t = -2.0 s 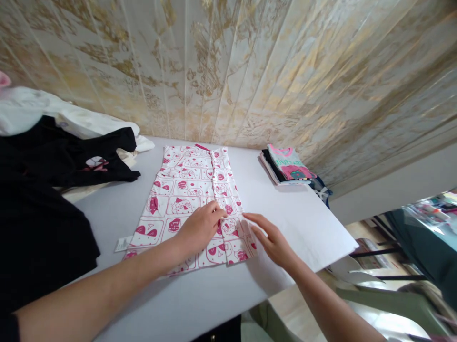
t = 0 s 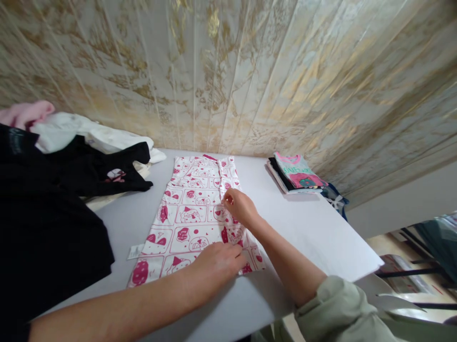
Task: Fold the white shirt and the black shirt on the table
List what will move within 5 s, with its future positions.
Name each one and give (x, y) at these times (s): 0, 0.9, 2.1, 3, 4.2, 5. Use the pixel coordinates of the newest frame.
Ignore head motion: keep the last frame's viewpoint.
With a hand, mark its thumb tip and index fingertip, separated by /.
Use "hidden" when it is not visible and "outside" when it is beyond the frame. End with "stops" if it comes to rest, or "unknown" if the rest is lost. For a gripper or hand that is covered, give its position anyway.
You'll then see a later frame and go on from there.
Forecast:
white shirt with pink cartoon print: (201, 212) (197, 210) (200, 211) (202, 215) (215, 216) (218, 215)
left hand: (237, 260)/(239, 266) (227, 259)/(231, 268) (229, 274)/(228, 272) (167, 190)/(162, 192) (216, 185)/(215, 183) (200, 217)/(196, 217)
right hand: (226, 202)/(225, 202) (224, 188)/(220, 189) (219, 210)/(223, 194) (216, 195)/(221, 182) (220, 192)/(221, 182) (223, 192)/(215, 185)

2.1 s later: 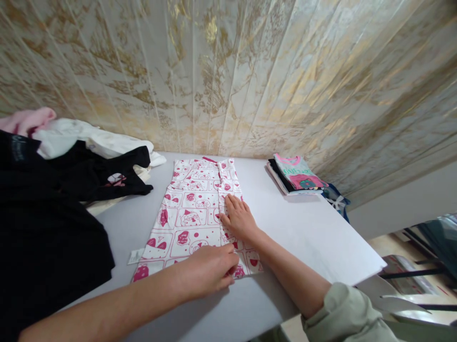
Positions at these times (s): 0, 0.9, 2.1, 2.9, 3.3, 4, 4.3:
white shirt with pink cartoon print: (200, 214) (202, 218) (215, 218) (218, 218) (231, 213) (228, 213) (225, 214)
left hand: (230, 278)/(229, 276) (167, 194)/(162, 195) (216, 187)/(215, 186) (200, 220)/(196, 221) (226, 249)/(225, 249) (216, 267)/(214, 259) (198, 229)/(190, 236)
right hand: (219, 212)/(223, 196) (216, 197)/(221, 184) (220, 195)/(220, 184) (223, 194)/(215, 188) stops

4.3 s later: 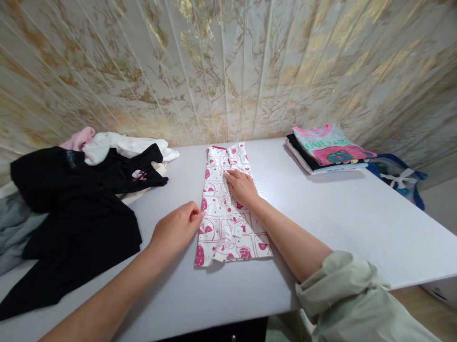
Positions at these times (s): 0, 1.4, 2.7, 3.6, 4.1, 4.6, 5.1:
left hand: (202, 214)/(196, 221) (219, 172)/(221, 173) (199, 209)/(206, 213) (218, 255)/(226, 245) (233, 243)/(230, 250) (235, 268)/(238, 254) (224, 242)/(226, 247)

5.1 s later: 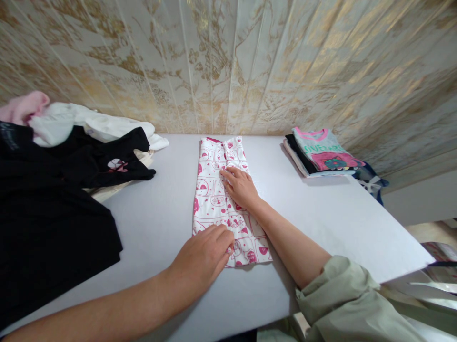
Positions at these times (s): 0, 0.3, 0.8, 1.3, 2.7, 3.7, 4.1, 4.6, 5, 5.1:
left hand: (226, 249)/(229, 254) (229, 272)/(238, 267) (226, 260)/(227, 263) (219, 231)/(220, 238) (229, 234)/(234, 233) (223, 232)/(223, 234) (223, 231)/(223, 234) (230, 234)/(238, 235) (221, 227)/(232, 224) (222, 228)/(234, 229)

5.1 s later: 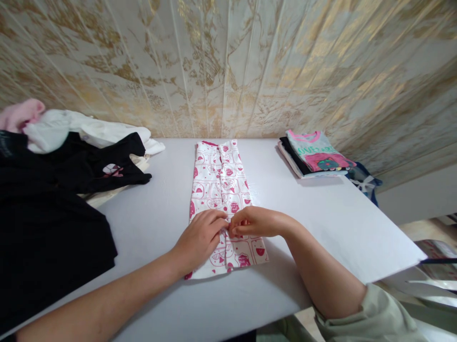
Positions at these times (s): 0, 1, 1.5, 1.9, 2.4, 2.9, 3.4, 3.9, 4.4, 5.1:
left hand: (217, 231)/(229, 231) (217, 221)/(221, 201) (216, 224)/(218, 204) (210, 176)/(209, 163) (210, 163)/(206, 154) (205, 151)/(202, 143) (221, 153)/(219, 157) (212, 146)/(214, 146) (214, 143)/(216, 145) (210, 152)/(215, 149)
right hand: (239, 231)/(234, 240) (227, 242)/(229, 252) (223, 207)/(219, 190) (221, 208)/(219, 190) (208, 217)/(210, 194) (208, 215)/(210, 193) unknown

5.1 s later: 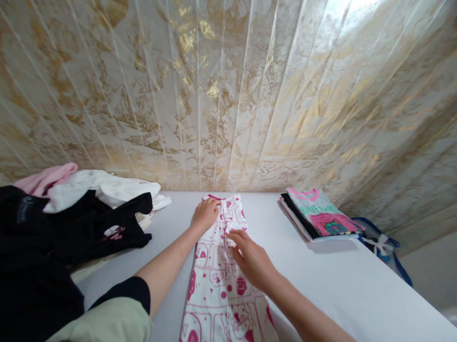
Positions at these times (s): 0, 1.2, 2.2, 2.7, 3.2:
white shirt with pink cartoon print: (224, 264) (221, 258) (222, 255) stops
left hand: (216, 208)/(221, 205) (219, 209)/(221, 203) (209, 208)/(210, 201) (224, 211)/(228, 204) (226, 218)/(229, 209)
right hand: (234, 247)/(225, 235) (227, 203)/(224, 201) (220, 212)/(220, 202) (230, 209)/(230, 200) (239, 206)/(243, 197)

